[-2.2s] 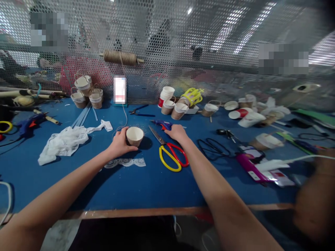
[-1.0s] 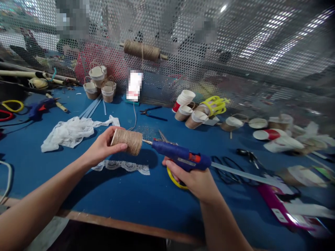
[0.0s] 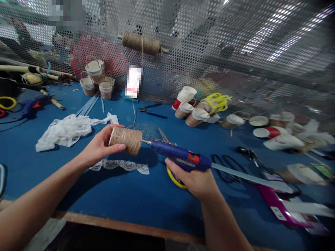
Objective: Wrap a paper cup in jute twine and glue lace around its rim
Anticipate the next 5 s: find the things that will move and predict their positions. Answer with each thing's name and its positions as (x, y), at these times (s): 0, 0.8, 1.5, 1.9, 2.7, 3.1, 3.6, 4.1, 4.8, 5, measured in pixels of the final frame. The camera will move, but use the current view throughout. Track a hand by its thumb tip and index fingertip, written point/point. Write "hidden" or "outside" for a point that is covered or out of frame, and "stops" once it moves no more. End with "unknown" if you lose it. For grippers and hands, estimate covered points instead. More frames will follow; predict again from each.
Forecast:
twine-wrapped paper cup: (126, 141) (127, 142) (127, 144) (127, 143) (128, 144) (127, 143) (129, 146) stops
left hand: (126, 145)/(124, 129) (126, 147)/(125, 130) (126, 149)/(126, 132) (126, 148)/(126, 131) (126, 151)/(126, 132) (125, 148)/(126, 132) (126, 154)/(126, 133) stops
right hand: (166, 160)/(165, 158) (166, 163)/(168, 164) (167, 160)/(172, 170) (166, 164)/(171, 170) (169, 159)/(174, 168) (165, 164)/(168, 168) (167, 159)/(175, 172) stops

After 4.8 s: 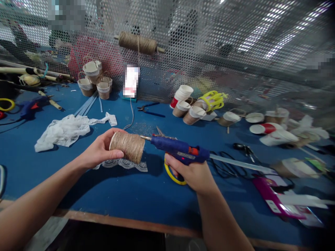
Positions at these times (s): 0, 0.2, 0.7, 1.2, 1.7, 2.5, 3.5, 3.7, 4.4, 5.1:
blue hot glue gun: (180, 149) (179, 152) (180, 150) (175, 155) (180, 148) (184, 151) (185, 150) (184, 151) (184, 151) (178, 154)
left hand: (125, 154)/(126, 136) (126, 154)/(125, 134) (126, 155)/(126, 135) (126, 149)/(123, 132) (126, 156)/(126, 132) (126, 157)/(126, 130) (126, 157)/(126, 131) (126, 156)/(126, 131) (125, 158)/(124, 132) (126, 153)/(123, 129)
right hand: (165, 155)/(170, 166) (164, 157)/(170, 168) (164, 155)/(169, 166) (161, 161)/(167, 170) (165, 152)/(167, 162) (168, 157)/(173, 165) (169, 154)/(174, 164) (167, 155)/(172, 165) (167, 156)/(172, 165) (163, 161)/(170, 170)

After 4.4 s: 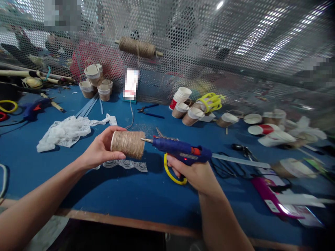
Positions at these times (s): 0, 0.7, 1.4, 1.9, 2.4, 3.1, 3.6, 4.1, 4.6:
twine-wrapped paper cup: (128, 144) (126, 141) (125, 135) (130, 133) (138, 141) stops
blue hot glue gun: (182, 150) (176, 152) (188, 133) (183, 130) (179, 132) (174, 136) stops
white lace strip: (120, 165) (120, 165) (120, 165) (120, 165) (120, 165) (132, 165) (132, 164) (133, 152) (132, 151)
left hand: (126, 157)/(125, 132) (126, 152)/(123, 129) (125, 138)/(125, 127) (133, 141)/(129, 131) (139, 149)/(135, 136) (126, 160)/(124, 161) (131, 159)/(127, 160) (129, 150)/(124, 149) (128, 146)/(122, 146)
right hand: (166, 155)/(171, 164) (162, 161)/(169, 169) (175, 142)/(174, 142) (175, 132)/(176, 131) unknown

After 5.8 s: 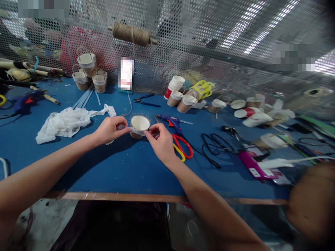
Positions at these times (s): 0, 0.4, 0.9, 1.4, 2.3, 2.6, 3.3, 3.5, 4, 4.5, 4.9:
twine-wrapped paper cup: (139, 127) (137, 127) (139, 142) (139, 156) (141, 162) (140, 161) (141, 158) (141, 161) (141, 163) (141, 166) (141, 168)
white lace strip: (137, 131) (136, 130) (135, 135) (139, 144) (140, 148) (140, 148) (137, 151) (139, 149) (139, 151) (139, 153) (139, 155)
left hand: (130, 129)/(125, 130) (130, 129)/(125, 129) (134, 135)/(128, 135) (133, 144)/(126, 144) (133, 148)/(125, 145) (131, 149)/(125, 146) (130, 158)/(124, 154) (131, 153)/(124, 151) (131, 151)/(124, 149) (132, 152)/(124, 150) (133, 155)/(125, 151)
right hand: (145, 131)/(148, 131) (138, 134)/(140, 128) (142, 139)/(144, 140) (145, 150)/(147, 151) (148, 156)/(150, 156) (148, 156)/(151, 155) (148, 154)/(151, 152) (150, 156)/(152, 154) (149, 158)/(151, 156) (150, 160)/(151, 158) (151, 162)/(154, 160)

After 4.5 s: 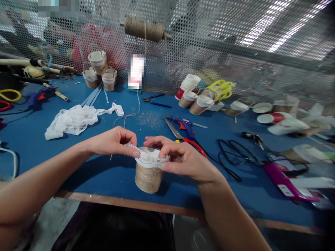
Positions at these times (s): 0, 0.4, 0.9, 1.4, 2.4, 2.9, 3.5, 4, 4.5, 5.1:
twine-wrapped paper cup: (149, 172) (150, 175) (150, 178) (154, 176) (148, 170) (152, 143) (148, 146) (146, 141) (146, 141) (148, 144)
white lace strip: (149, 159) (149, 161) (150, 162) (152, 161) (149, 156) (150, 141) (148, 143) (146, 140) (146, 140) (142, 147)
left hand: (139, 156)/(131, 153) (141, 159)/(132, 154) (137, 158)/(132, 152) (135, 155)/(129, 152) (140, 149)/(141, 138) (154, 157)/(149, 137) (154, 156)/(150, 141) (153, 149)/(147, 134) (155, 151)/(148, 135) (153, 157)/(148, 135)
right hand: (160, 166)/(161, 164) (161, 170)/(164, 168) (165, 172)/(168, 168) (170, 170)/(172, 167) (161, 164)/(163, 164) (157, 149)/(160, 151) (156, 148)/(159, 141) (157, 143)/(161, 146) (157, 144)/(162, 148) (152, 149)/(161, 138)

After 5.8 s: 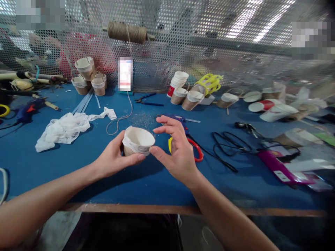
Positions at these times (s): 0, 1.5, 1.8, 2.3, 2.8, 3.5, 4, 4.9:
twine-wrapped paper cup: (138, 144) (145, 157) (147, 174) (144, 178) (137, 147) (138, 148) (135, 145) (138, 140)
white lace strip: (136, 147) (134, 163) (133, 188) (129, 187) (136, 145) (143, 142) (143, 138) (139, 143)
left hand: (145, 155)/(139, 138) (145, 178)/(147, 143) (135, 206)/(154, 164) (122, 200)/(153, 178) (142, 161)/(138, 136) (144, 160)/(140, 136) (145, 158)/(135, 133) (133, 141)/(132, 141)
right hand: (147, 145)/(154, 134) (164, 131)/(161, 137) (154, 133)/(146, 139) (155, 149)/(143, 159) (157, 133)/(152, 140) (143, 147)/(145, 151) (144, 146)/(149, 152) (143, 147)/(148, 152)

